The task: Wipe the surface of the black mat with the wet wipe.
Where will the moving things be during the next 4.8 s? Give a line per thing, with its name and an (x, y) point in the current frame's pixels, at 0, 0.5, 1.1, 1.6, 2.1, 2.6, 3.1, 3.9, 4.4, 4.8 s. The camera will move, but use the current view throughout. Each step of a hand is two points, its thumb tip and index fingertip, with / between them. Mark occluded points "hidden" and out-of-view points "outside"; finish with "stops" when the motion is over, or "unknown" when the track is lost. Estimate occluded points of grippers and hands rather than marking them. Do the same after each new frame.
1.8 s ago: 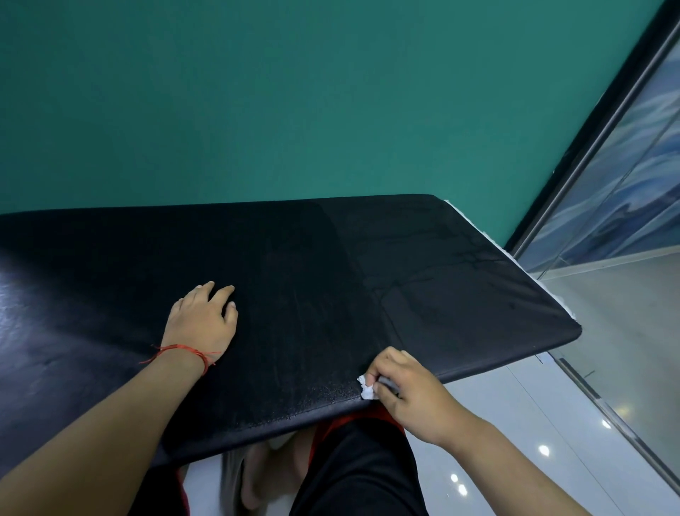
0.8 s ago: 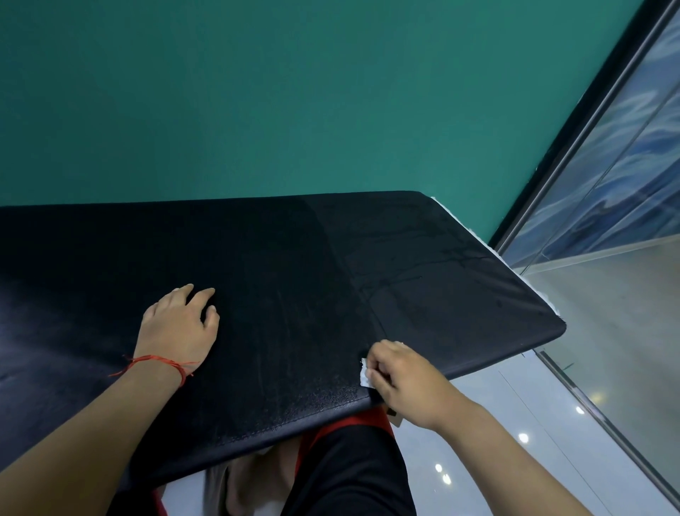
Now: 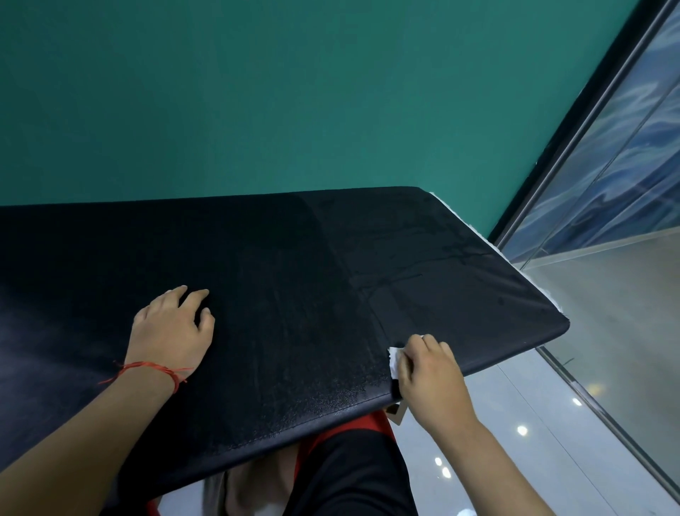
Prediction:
white wet wipe: (396, 363) (379, 373) (356, 319) (344, 294) (329, 264) (319, 242) (311, 221) (296, 193) (283, 202) (277, 221)
left hand: (202, 310)/(200, 293) (203, 310)/(200, 293) (202, 312)/(200, 294) (237, 275)/(232, 265) (249, 259)/(241, 246) (235, 260)/(240, 250) (235, 263)/(239, 252) (235, 259)/(239, 252) (236, 261)/(237, 246) (237, 259)/(248, 248)
right hand: (406, 355)/(413, 368) (386, 361)/(393, 372) (356, 308)/(370, 321) (346, 287)/(358, 298) (331, 258)/(342, 269) (320, 237)/(329, 247) (312, 217)/(320, 224) (299, 190)/(303, 196) (288, 200)/(290, 205) (280, 221)/(282, 226)

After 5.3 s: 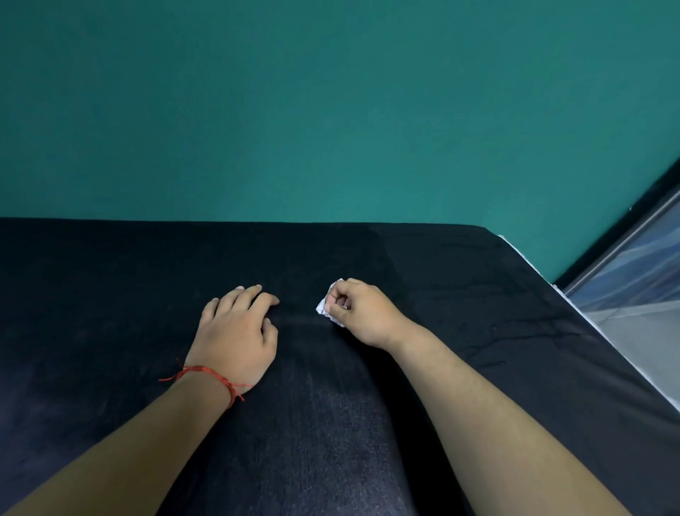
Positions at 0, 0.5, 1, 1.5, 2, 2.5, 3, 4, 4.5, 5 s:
white wet wipe: (330, 303) (351, 375) (361, 443) (377, 508) (377, 508) (377, 508) outside outside outside outside
black leather mat: (236, 317) (236, 317) (236, 317) (225, 350) (221, 349) (146, 365) (142, 354) (155, 352) stops
left hand: (263, 322)/(273, 304) (265, 320)/(270, 289) (244, 390)/(259, 362) outside outside outside outside outside/(186, 464) stops
right hand: (329, 306)/(332, 313) (349, 379)/(352, 385) (361, 434)/(353, 438) outside outside outside outside/(124, 488) outside outside outside

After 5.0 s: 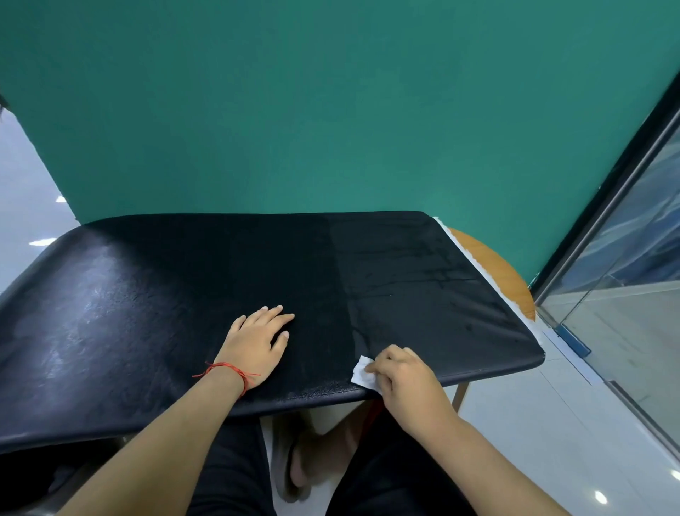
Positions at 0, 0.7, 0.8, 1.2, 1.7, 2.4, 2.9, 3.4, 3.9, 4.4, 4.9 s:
white wet wipe: (365, 373) (374, 368) (380, 368) (373, 349) (358, 331) (364, 313) (358, 293) (354, 279) (347, 260) (341, 245) (336, 231)
left hand: (283, 330)/(290, 313) (282, 331)/(289, 314) (282, 331)/(289, 314) (283, 331)/(289, 313) (283, 331)/(288, 313) (284, 332)/(290, 313) (295, 304)/(294, 294) (297, 285)/(291, 269) stops
right hand: (388, 380)/(368, 375) (364, 386)/(363, 355) (350, 403)/(360, 359) (340, 383)/(356, 339) (348, 338)/(351, 316) (332, 344)/(350, 309) (329, 319)/(344, 291) (328, 303)/(342, 278) (322, 279)/(336, 259) (316, 263)/(331, 245) (311, 245)/(326, 231)

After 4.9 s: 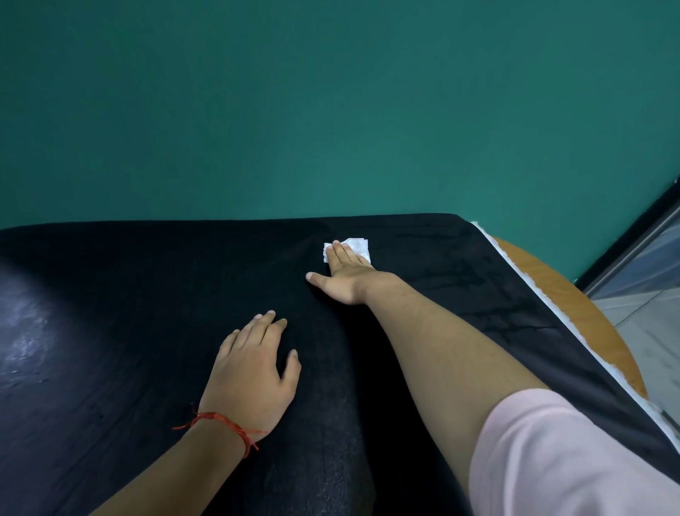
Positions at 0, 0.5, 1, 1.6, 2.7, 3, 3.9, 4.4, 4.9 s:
white wet wipe: (347, 251) (341, 233) (336, 223) (301, 222) (366, 230) (370, 240) (392, 288) (404, 318) (422, 362)
right hand: (310, 272)/(331, 246) (306, 252)/(327, 229) (297, 236)/(323, 217) (271, 237)/(286, 217) (337, 246)/(351, 226) (339, 260)/(353, 236) (358, 318)/(371, 282) (369, 356)/(381, 310) (386, 415)/(398, 351)

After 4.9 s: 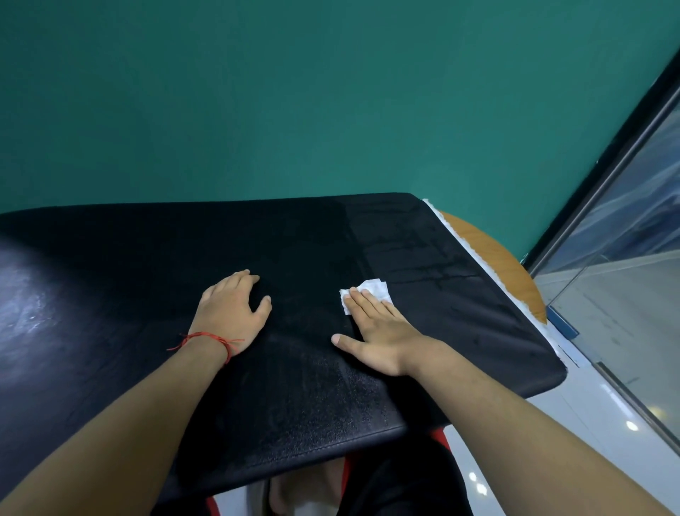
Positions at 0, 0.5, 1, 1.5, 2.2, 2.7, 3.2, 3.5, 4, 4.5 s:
white wet wipe: (365, 297) (382, 339) (393, 391) (392, 405) (385, 305) (395, 323) (426, 388) (445, 405) (437, 394) (437, 386)
right hand: (336, 334)/(349, 292) (350, 394)/(361, 333) (357, 476)/(366, 384) (349, 488)/(363, 397) (348, 333)/(367, 297) (361, 360)/(376, 314) (389, 453)/(403, 377) (422, 463)/(424, 395) (432, 397)/(416, 387) (409, 430)/(426, 365)

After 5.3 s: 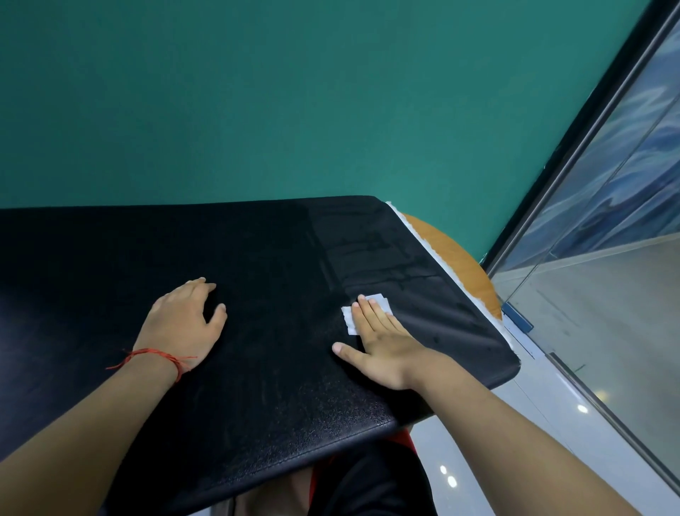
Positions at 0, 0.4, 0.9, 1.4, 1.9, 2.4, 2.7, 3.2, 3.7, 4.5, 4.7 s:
white wet wipe: (367, 314) (352, 290) (336, 271) (326, 255) (317, 235) (310, 215) (306, 207) (305, 202) (307, 199) (331, 201) (333, 206)
left hand: (219, 305)/(209, 287) (220, 305)/(209, 285) (220, 305)/(210, 286) (237, 284)/(227, 278) (265, 272)/(260, 257) stops
right hand: (336, 345)/(357, 302) (322, 316)/(344, 280) (301, 291)/(327, 262) (294, 272)/(318, 246) (285, 248)/(310, 228) (280, 227)/(304, 209) (276, 217)/(300, 201) (277, 211)/(299, 195) (284, 205)/(301, 194) (313, 208)/(324, 196) (314, 214)/(326, 200)

